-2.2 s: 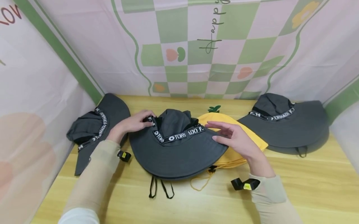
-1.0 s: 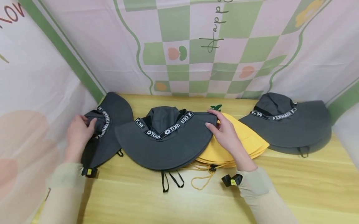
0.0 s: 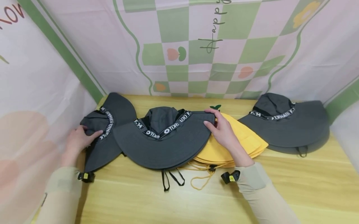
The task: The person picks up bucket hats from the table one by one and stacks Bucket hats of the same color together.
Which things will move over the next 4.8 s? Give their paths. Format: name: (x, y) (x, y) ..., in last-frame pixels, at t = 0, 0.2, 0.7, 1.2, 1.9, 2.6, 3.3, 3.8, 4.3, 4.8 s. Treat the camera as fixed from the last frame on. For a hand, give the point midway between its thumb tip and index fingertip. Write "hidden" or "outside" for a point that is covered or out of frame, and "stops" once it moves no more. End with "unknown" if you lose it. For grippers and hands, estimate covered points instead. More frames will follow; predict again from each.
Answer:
dark gray bucket hat stack with lettered band: (164, 138) (164, 138) (159, 138) (156, 136) (158, 138) (157, 156) (155, 156) (156, 152) stops
dark gray bucket hat with lettered band: (107, 129) (110, 129) (94, 123) (78, 112) (110, 113) (138, 128) (132, 135) (132, 134) stops
yellow bucket hat stack: (232, 142) (232, 142) (232, 142) (232, 142) (232, 142) (232, 142) (232, 142) (219, 135) (217, 128) (215, 130)
left hand: (100, 130) (101, 129) (85, 108) (64, 97) (84, 98) (121, 112) (132, 126) (131, 124) unknown
right hand: (212, 116) (213, 116) (208, 112) (204, 105) (197, 102) (190, 101) (180, 124) (193, 140) (192, 122) (227, 98)

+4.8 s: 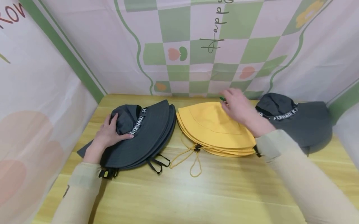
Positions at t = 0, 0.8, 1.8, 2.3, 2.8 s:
pair of dark gray bucket hats: (292, 123) (289, 123) (292, 121) (286, 109) (234, 110)
left hand: (132, 124) (133, 124) (133, 125) (133, 124) (162, 121)
right hand: (228, 98) (260, 115) (285, 101) (288, 81) (218, 94)

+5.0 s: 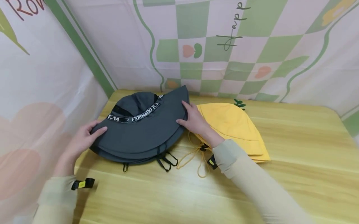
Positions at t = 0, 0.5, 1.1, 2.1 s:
left hand: (116, 125) (116, 131) (134, 126) unknown
right hand: (187, 110) (181, 114) (172, 130) (216, 137)

